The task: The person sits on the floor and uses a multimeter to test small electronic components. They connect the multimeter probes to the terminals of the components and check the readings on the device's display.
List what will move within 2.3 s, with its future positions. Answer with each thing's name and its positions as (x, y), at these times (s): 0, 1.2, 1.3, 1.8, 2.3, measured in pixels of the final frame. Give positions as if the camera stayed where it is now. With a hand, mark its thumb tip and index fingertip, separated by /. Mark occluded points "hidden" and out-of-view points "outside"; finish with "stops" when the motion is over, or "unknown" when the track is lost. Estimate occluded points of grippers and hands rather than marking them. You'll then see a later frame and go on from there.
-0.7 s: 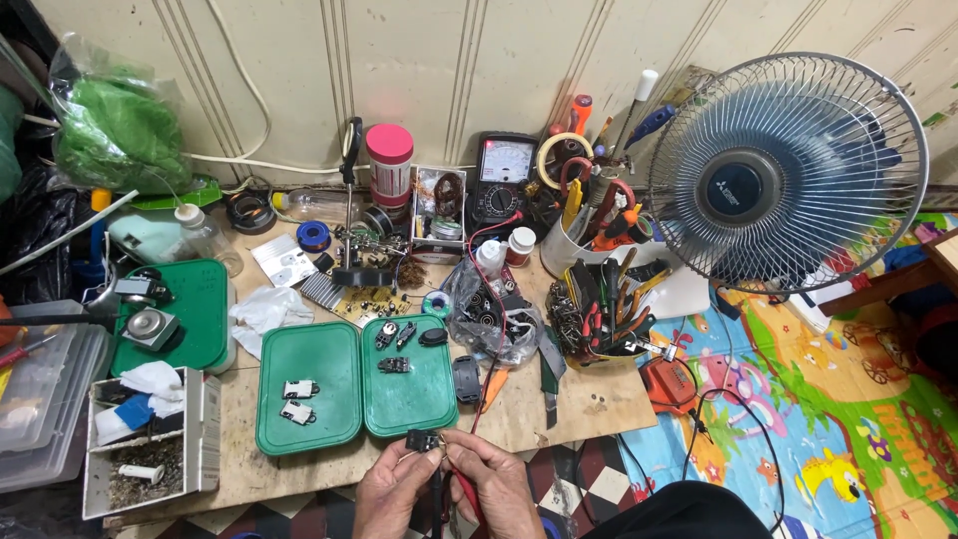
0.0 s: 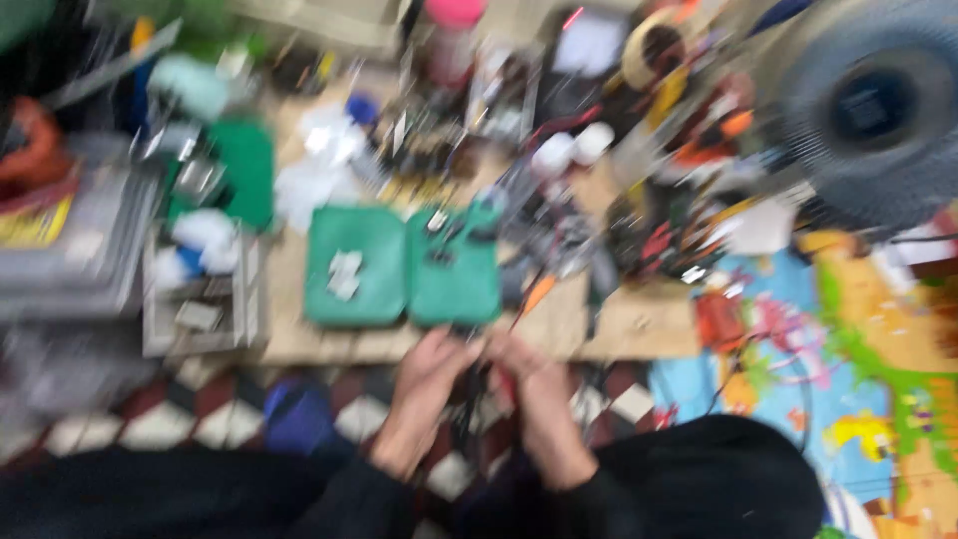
small black switch component: (465, 331) (420, 321) (426, 312) (420, 297) hidden
red and black multimeter probes: (488, 383) (554, 329) (567, 303) (581, 348) (581, 348)
left hand: (471, 352)/(466, 340) (432, 335)/(435, 331) (436, 330)/(436, 321) (420, 314)/(425, 339) (479, 290)/(479, 292)
right hand: (500, 352)/(489, 340) (548, 339)/(555, 324) (567, 315)/(574, 304) (578, 285)/(578, 271) (553, 269)/(540, 259)

